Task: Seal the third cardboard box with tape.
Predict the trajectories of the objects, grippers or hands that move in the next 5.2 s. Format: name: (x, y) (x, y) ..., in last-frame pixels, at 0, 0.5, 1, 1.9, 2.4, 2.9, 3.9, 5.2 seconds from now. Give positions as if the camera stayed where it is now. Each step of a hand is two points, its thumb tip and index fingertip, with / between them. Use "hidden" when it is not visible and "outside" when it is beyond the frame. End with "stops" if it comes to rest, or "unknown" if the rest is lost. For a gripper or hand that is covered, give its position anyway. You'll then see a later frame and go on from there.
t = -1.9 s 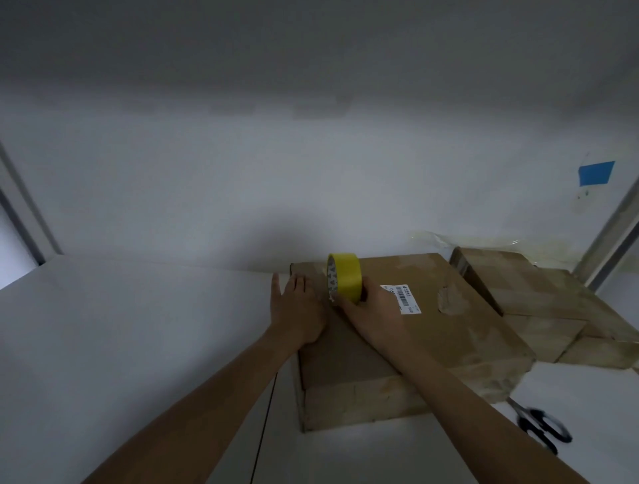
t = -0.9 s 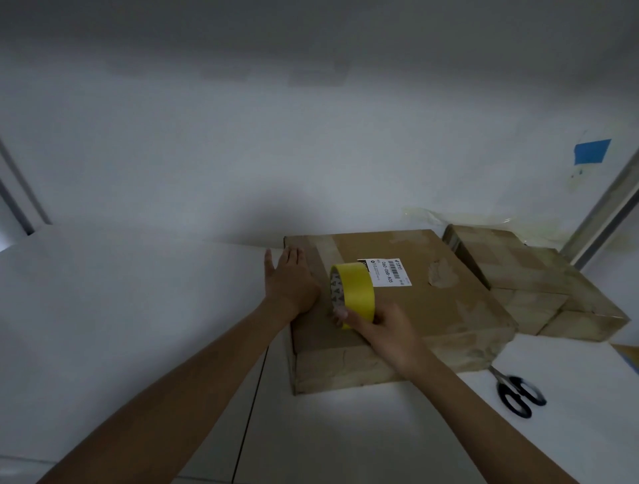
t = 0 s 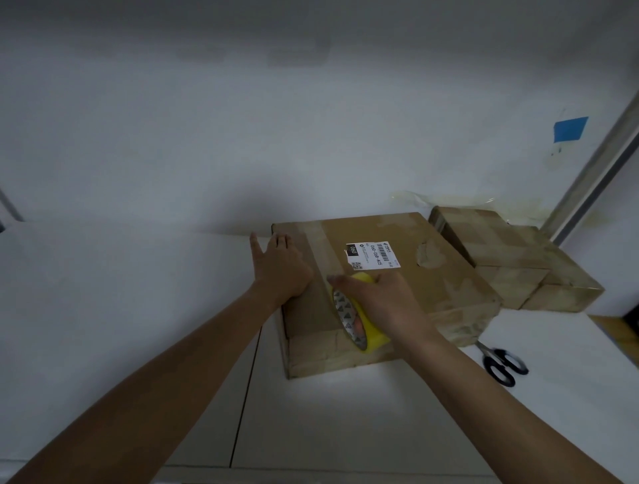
large cardboard box with shipping label: (381, 287) (381, 287) (381, 287) (381, 287) (381, 287) (380, 292) (393, 299) (393, 299)
yellow tape roll: (360, 313) (364, 318) (379, 374) (370, 396) (363, 390) (362, 385) (361, 385) (351, 393)
black-handled scissors: (497, 360) (497, 360) (497, 360) (497, 360) (497, 360) (497, 360) (497, 360) (477, 387)
left hand: (298, 253)/(286, 233) (299, 254)/(286, 233) (302, 260)/(283, 246) (302, 256)/(288, 235) (300, 319)/(278, 287) (305, 341)/(282, 307) (364, 374)/(355, 363) (352, 354)/(338, 357)
right hand: (333, 273)/(345, 286) (357, 288)/(357, 333) (350, 323)/(356, 358) (346, 352)/(344, 388) (343, 359)/(338, 381) (393, 320)/(395, 337) (419, 357)/(417, 371) (492, 404)/(472, 398)

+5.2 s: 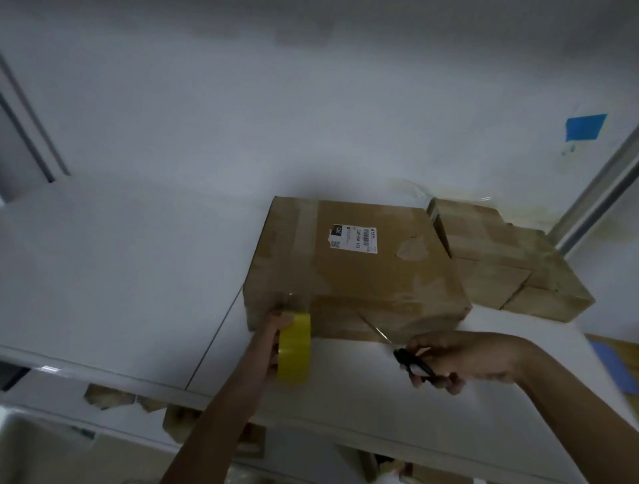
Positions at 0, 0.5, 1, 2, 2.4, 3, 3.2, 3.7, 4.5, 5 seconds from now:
yellow tape roll: (294, 346) (292, 355) (286, 362) hidden hidden (298, 311) (342, 297) (433, 259) (425, 230) (428, 243)
black-handled scissors: (404, 357) (341, 326) (336, 326) (365, 346) (422, 368) (496, 376) (494, 378) (496, 384) stops
left hand: (298, 312)/(296, 318) (287, 327)/(301, 339) (285, 321)/(291, 325) unknown
right hand: (410, 372)/(405, 370) (336, 319)/(344, 346) (327, 321)/(341, 342) (347, 349)/(355, 360) (432, 382)/(443, 384) (500, 390)/(523, 395) (491, 377)/(515, 383) (419, 311)/(451, 255) (423, 212)/(436, 241) (409, 209)/(418, 234)

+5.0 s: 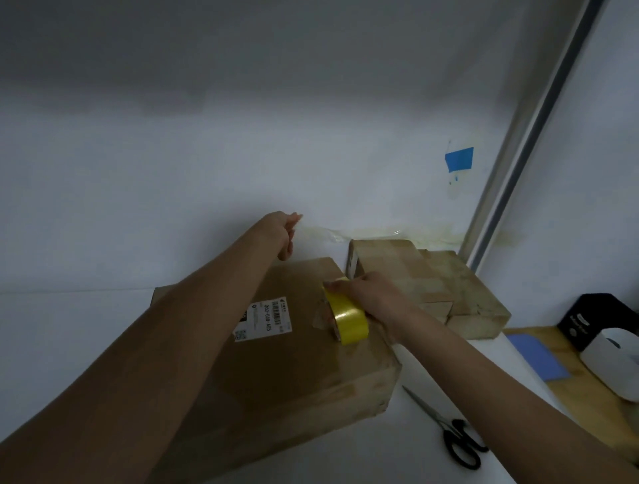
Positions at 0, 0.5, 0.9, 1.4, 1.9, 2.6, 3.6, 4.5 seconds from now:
yellow tape roll: (345, 312) (368, 345) (366, 344) (365, 347) (369, 345) (369, 346) (368, 342) (396, 410)
left hand: (306, 221)/(300, 230) (298, 220)/(290, 227) (308, 246)/(303, 248) (306, 256)/(296, 270) (301, 256)/(297, 262) (309, 247)/(301, 264) (350, 367)/(332, 312) (347, 396)/(318, 313)
right hand: (318, 277)/(336, 297) (330, 305)/(342, 340) (329, 305)/(339, 340) (330, 306)/(340, 337) (335, 305)/(347, 338) (335, 302)/(345, 339) (348, 311)/(366, 343) (361, 353)/(369, 378)

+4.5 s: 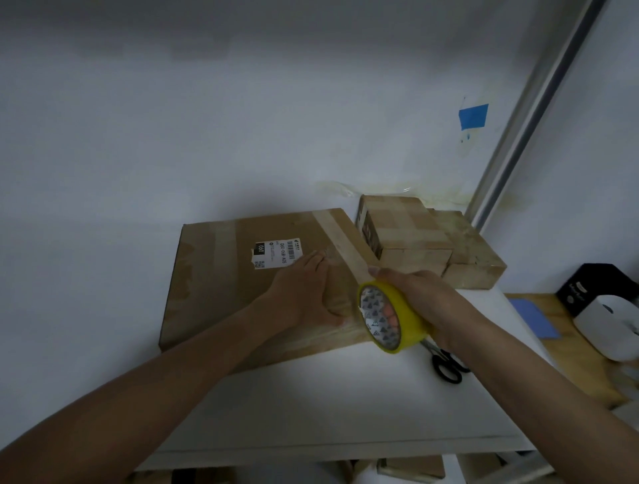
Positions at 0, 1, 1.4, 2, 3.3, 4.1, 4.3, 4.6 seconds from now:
large cardboard box with shipping label: (275, 289) (275, 289) (275, 289) (284, 289) (288, 244) (274, 235) (273, 231) (272, 230)
yellow tape roll: (391, 316) (393, 371) (387, 376) (375, 358) (393, 252) (364, 153) (359, 146) (352, 136)
left hand: (350, 316)/(328, 249) (351, 322)/(327, 246) (348, 322)/(328, 246) (224, 302)/(168, 276) (172, 228)/(163, 249) (199, 158)/(147, 161) (328, 195)/(297, 153) (343, 210)/(322, 149)
right hand: (365, 268)/(371, 293) (357, 333)/(365, 363) (353, 344)/(362, 369) (390, 336)/(394, 332) (406, 271)/(399, 231) (361, 192)/(361, 184) (359, 176)/(357, 178) (346, 164)/(349, 166)

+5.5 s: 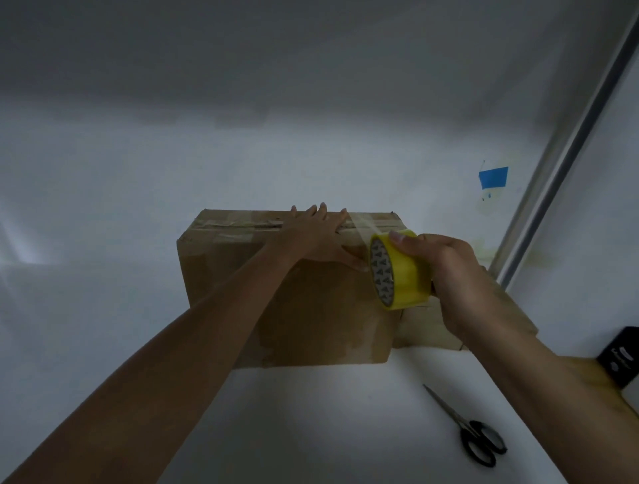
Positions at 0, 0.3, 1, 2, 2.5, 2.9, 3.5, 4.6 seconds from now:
large cardboard box with shipping label: (297, 286) (297, 286) (297, 286) (297, 286) (298, 287) (298, 287) (297, 287) (291, 311)
yellow tape roll: (399, 270) (408, 298) (389, 334) (373, 323) (373, 323) (373, 323) (373, 323) (362, 271)
left hand: (364, 266)/(344, 205) (359, 277)/(346, 206) stops
right hand: (386, 234)/(395, 254) (384, 253)/(385, 260) (372, 302)/(376, 311) (375, 296)/(395, 265) (388, 300)/(380, 288) (381, 307)/(379, 295) (374, 315)/(392, 305) (373, 274)/(370, 279)

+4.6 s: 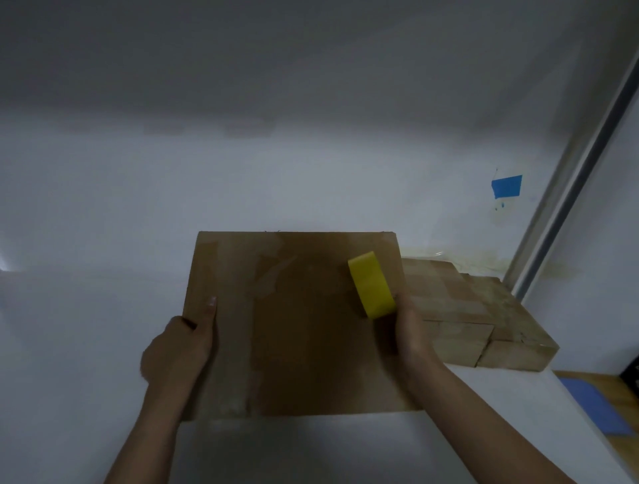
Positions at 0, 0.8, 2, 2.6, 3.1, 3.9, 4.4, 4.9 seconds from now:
yellow tape roll: (371, 285) (353, 273) (352, 315) (354, 319) (367, 359) (371, 364) (374, 439) (370, 442)
left hand: (209, 299)/(191, 335) (310, 327)/(282, 292) (340, 362)/(312, 301) (341, 361)/(312, 301) (340, 363)/(311, 300) (338, 371)/(311, 301) stops
right hand: (383, 287)/(380, 292) (345, 277)/(369, 275) (352, 281)/(355, 309) (351, 317)/(364, 352) (361, 318)/(380, 362) (367, 344)/(406, 388) (378, 383)/(404, 432) (369, 391)/(398, 443)

